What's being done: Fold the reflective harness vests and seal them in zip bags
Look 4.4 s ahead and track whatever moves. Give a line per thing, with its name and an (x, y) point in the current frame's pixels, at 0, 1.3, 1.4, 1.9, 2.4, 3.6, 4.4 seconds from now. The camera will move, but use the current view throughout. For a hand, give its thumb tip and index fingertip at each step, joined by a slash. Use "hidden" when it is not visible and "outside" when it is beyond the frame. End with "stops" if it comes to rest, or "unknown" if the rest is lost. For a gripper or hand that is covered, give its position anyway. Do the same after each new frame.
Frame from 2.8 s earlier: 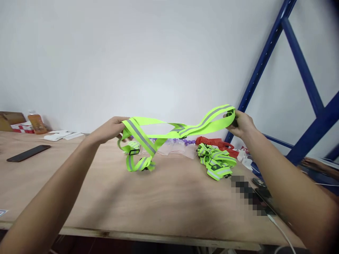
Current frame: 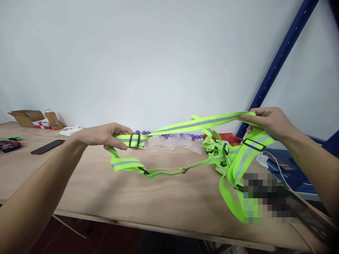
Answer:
neon green reflective harness vest: (212, 145) (197, 153) (197, 153) (188, 146) (185, 156) (179, 162) (173, 171)
left hand: (129, 147)/(133, 141) (105, 129)/(104, 126) (105, 129)/(105, 125) (108, 133)/(106, 136) (100, 128)/(97, 128) (95, 139)/(86, 142) unknown

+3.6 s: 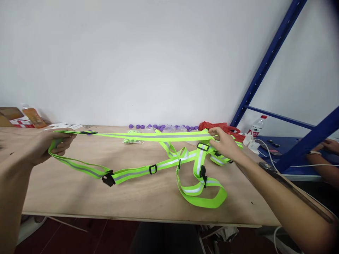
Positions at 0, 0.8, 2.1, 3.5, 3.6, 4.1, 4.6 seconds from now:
neon green reflective harness vest: (172, 155) (168, 165) (172, 177) (170, 166) (172, 165) (168, 167) (169, 166)
right hand: (210, 141)/(208, 133) (201, 149)/(200, 148) (187, 160)/(191, 163) (205, 159)/(215, 149) (206, 160)/(214, 154) (189, 167)/(187, 163) (185, 152)/(180, 153)

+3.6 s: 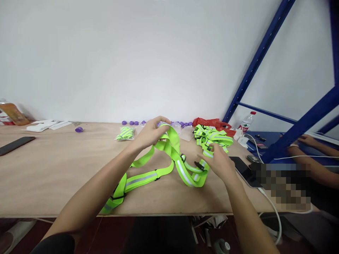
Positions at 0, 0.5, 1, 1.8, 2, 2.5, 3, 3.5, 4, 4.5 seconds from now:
neon green reflective harness vest: (165, 161) (161, 163) (161, 162) (162, 169) (166, 169) (168, 164) (153, 172) (160, 165) (164, 142) (157, 130)
left hand: (170, 128)/(171, 125) (172, 122)/(175, 125) (184, 129)/(186, 137) (186, 129)/(182, 125) (183, 131)/(181, 123) (169, 145)/(163, 154) (175, 113)/(173, 98) (156, 90)/(155, 59) (89, 91)/(109, 77) (53, 58)/(44, 40)
right hand: (198, 155)/(206, 150) (182, 163)/(180, 159) (178, 148)/(173, 149) (177, 144)/(170, 136) (181, 137)/(177, 130) (187, 134)/(186, 138) (177, 140)/(183, 141) (177, 143)/(176, 137) (229, 104)/(226, 104) (222, 106)/(221, 109)

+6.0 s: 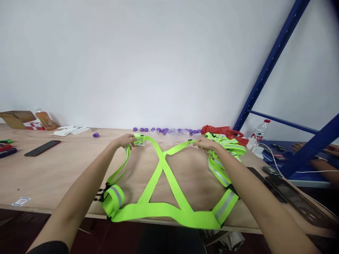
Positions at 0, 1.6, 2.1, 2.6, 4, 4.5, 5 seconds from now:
neon green reflective harness vest: (164, 180) (166, 175) (166, 173) (168, 176) (170, 174) (170, 174) (171, 179)
left hand: (141, 140)/(137, 142) (92, 169)/(94, 169) (74, 170)/(82, 166) (116, 163)/(119, 155) (173, 193)/(174, 178) (164, 199)/(166, 182) (138, 205)/(143, 193)
right hand: (190, 145)/(195, 147) (242, 177)/(248, 180) (244, 186)/(250, 185) (227, 177)/(227, 174) (188, 188)/(179, 180) (197, 201)/(193, 180) (215, 202)/(211, 186)

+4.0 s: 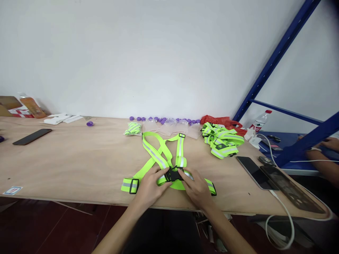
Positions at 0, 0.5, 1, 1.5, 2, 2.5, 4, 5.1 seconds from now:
neon green reflective harness vest: (167, 164) (167, 164) (168, 169) (171, 170) (168, 169) (157, 161) (170, 175) (170, 175)
left hand: (170, 182)/(171, 168) (160, 188)/(163, 172) (134, 194)/(139, 182) (134, 194)/(141, 177) (132, 176)/(135, 163) (115, 182)/(123, 170) (175, 214)/(181, 190) (182, 217)/(183, 190)
right hand: (184, 177)/(176, 170) (193, 189)/(190, 170) (211, 191)/(207, 175) (225, 172)/(212, 165) (216, 170)/(206, 164) (201, 178)/(202, 170) (179, 135)/(180, 131) (162, 135)/(163, 132)

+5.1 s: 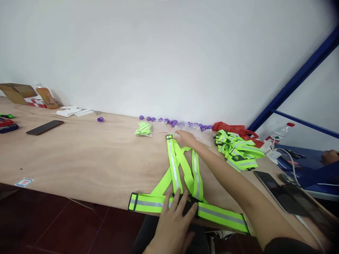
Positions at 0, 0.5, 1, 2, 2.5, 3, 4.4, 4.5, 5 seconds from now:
neon green reflective harness vest: (183, 183) (183, 183) (184, 183) (187, 180) (188, 179) (186, 181) (185, 173) stops
left hand: (197, 234)/(198, 203) (195, 233)/(199, 202) (129, 209)/(137, 187) (144, 182)/(152, 173) (217, 209)/(212, 193) (212, 215)/(206, 206) (198, 233)/(208, 233) (187, 228)/(196, 230) (179, 214)/(188, 203)
right hand: (175, 138)/(175, 135) (181, 154)/(180, 147) (245, 232)/(239, 207) (195, 225)/(186, 206) (220, 236)/(209, 221) (242, 231)/(232, 213) (178, 205)/(169, 195) (180, 208)/(170, 195) (191, 203)/(180, 200)

